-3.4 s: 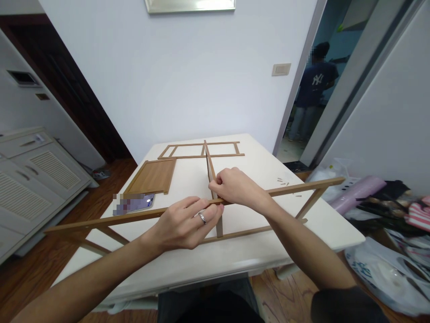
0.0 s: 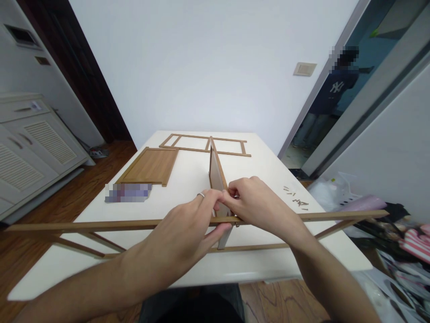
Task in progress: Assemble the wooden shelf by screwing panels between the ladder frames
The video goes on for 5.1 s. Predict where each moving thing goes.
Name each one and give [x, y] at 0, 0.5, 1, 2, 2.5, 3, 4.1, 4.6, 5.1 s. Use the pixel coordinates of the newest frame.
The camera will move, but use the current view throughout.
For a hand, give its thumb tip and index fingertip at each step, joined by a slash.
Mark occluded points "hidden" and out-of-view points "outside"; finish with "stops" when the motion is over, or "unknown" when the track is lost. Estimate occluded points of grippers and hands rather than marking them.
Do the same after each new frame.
metal hex key: hidden hidden hidden [247, 243] [248, 245] [248, 240] [245, 234] [244, 240] [244, 238]
left hand: [224, 222]/[223, 208] [231, 227]/[229, 189] [235, 232]/[233, 206] [235, 228]/[234, 217] [231, 228]/[236, 216] [234, 229]/[235, 219] [236, 226]/[237, 217] [237, 226]/[240, 213] [238, 222]/[243, 212]
right hand: [227, 193]/[242, 208] [229, 193]/[241, 208] [231, 193]/[232, 209] [251, 250]/[250, 240] [243, 245]/[240, 251] [246, 241]/[242, 244] [242, 236]/[244, 255] [242, 234]/[244, 263] [243, 236]/[243, 240]

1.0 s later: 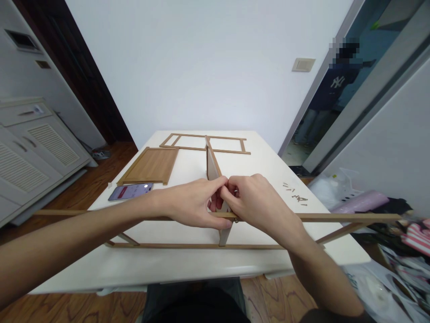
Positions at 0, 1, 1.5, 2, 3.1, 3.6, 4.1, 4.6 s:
metal hex key: hidden [243, 235] [244, 237] [245, 233] [241, 227] [240, 232] [241, 231] [244, 227]
left hand: [232, 225]/[230, 200] [232, 221]/[231, 211] [228, 221]/[233, 210] [230, 222]/[232, 213] [232, 219]/[234, 211] [234, 219]/[237, 208] [234, 216]/[240, 207] [235, 212]/[239, 208]
right hand: [228, 189]/[229, 203] [248, 242]/[245, 232] [240, 237]/[237, 243] [243, 234]/[238, 236] [238, 229]/[241, 247] [238, 227]/[241, 254] [240, 229]/[240, 232] [240, 230]/[243, 221]

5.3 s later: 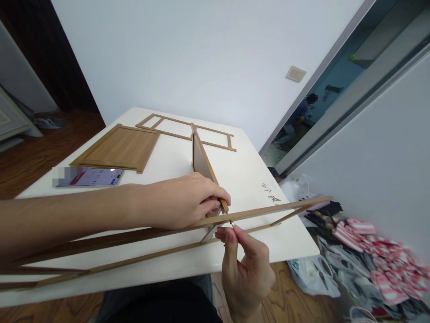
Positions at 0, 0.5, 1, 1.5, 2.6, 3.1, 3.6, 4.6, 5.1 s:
wooden shelf panel: [202, 166] [203, 155] [204, 164] [207, 163] [205, 161] stops
metal hex key: [232, 229] [232, 227] [234, 226] [234, 226] [231, 245] [229, 245] [229, 243] [245, 232] [239, 234]
left hand: [220, 201]/[228, 210] [222, 204]/[223, 211] [224, 210]/[224, 209] [213, 206]/[224, 209] [215, 199]/[216, 211] [215, 200]/[216, 211] stops
right hand: [226, 234]/[231, 229] [228, 232]/[231, 228] [232, 230]/[233, 228] [234, 232]/[233, 230] [236, 240]/[238, 238] [236, 245]/[236, 234] [234, 246]/[232, 237] [241, 235]/[243, 229] [239, 237]/[246, 228]

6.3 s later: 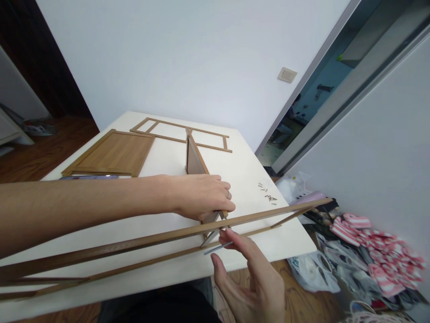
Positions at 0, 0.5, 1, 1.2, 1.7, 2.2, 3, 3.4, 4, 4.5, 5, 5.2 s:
metal hex key: [219, 248] [231, 237] [245, 232] [243, 235] [237, 237] [223, 241] [217, 246] [229, 231] [241, 236] [232, 235] [222, 245] [228, 239]
right hand: [219, 251]/[226, 234] [228, 238]/[231, 228] [241, 233]/[266, 220] [244, 234]/[263, 225] [234, 236]/[237, 240] [226, 237]/[218, 242] [207, 247]/[221, 235] [230, 229]/[235, 217] [246, 232]/[252, 226] [228, 241]/[223, 257] [211, 250]/[208, 240] [208, 250]/[229, 235]

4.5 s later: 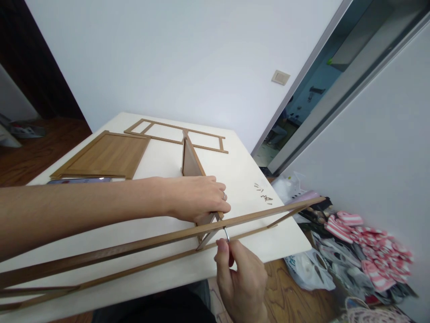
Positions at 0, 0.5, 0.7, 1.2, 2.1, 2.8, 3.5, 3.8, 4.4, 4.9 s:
wooden shelf panel: [193, 167] [193, 167] [195, 166] [201, 167] stops
metal hex key: [227, 237] [217, 247] [223, 240] [212, 244] [236, 237] [236, 237] [239, 238] [234, 240] [215, 246] [215, 245]
left hand: [207, 205]/[207, 216] [206, 205]/[207, 215] [207, 204]/[207, 216] [208, 204]/[209, 216] [209, 210]/[216, 216] [211, 217]/[211, 212] stops
right hand: [223, 242]/[219, 259] [206, 252]/[203, 242] [203, 252]/[224, 237] [207, 241]/[219, 235] [240, 233]/[228, 247] [250, 227]/[236, 236] [237, 238]/[248, 228] [226, 243]/[245, 257] [222, 242]/[192, 257] [201, 252]/[223, 239]

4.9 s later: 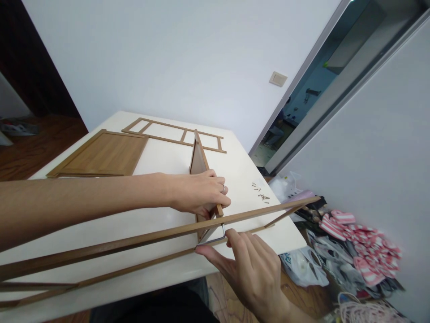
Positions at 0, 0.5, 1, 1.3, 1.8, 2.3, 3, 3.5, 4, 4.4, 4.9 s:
metal hex key: [214, 240] [210, 243] [232, 226] [232, 234] [233, 235] [233, 235] [224, 229] [213, 241] [216, 237] [209, 239] [205, 236]
right hand: [201, 248]/[222, 235] [204, 244]/[220, 250] [216, 229]/[225, 253] [244, 222]/[230, 244] [248, 222]/[234, 239] [227, 233]/[236, 228] [223, 233]/[222, 233] [219, 229]/[199, 245] [209, 241]/[210, 237] [215, 241]/[213, 236] [204, 232]/[212, 236]

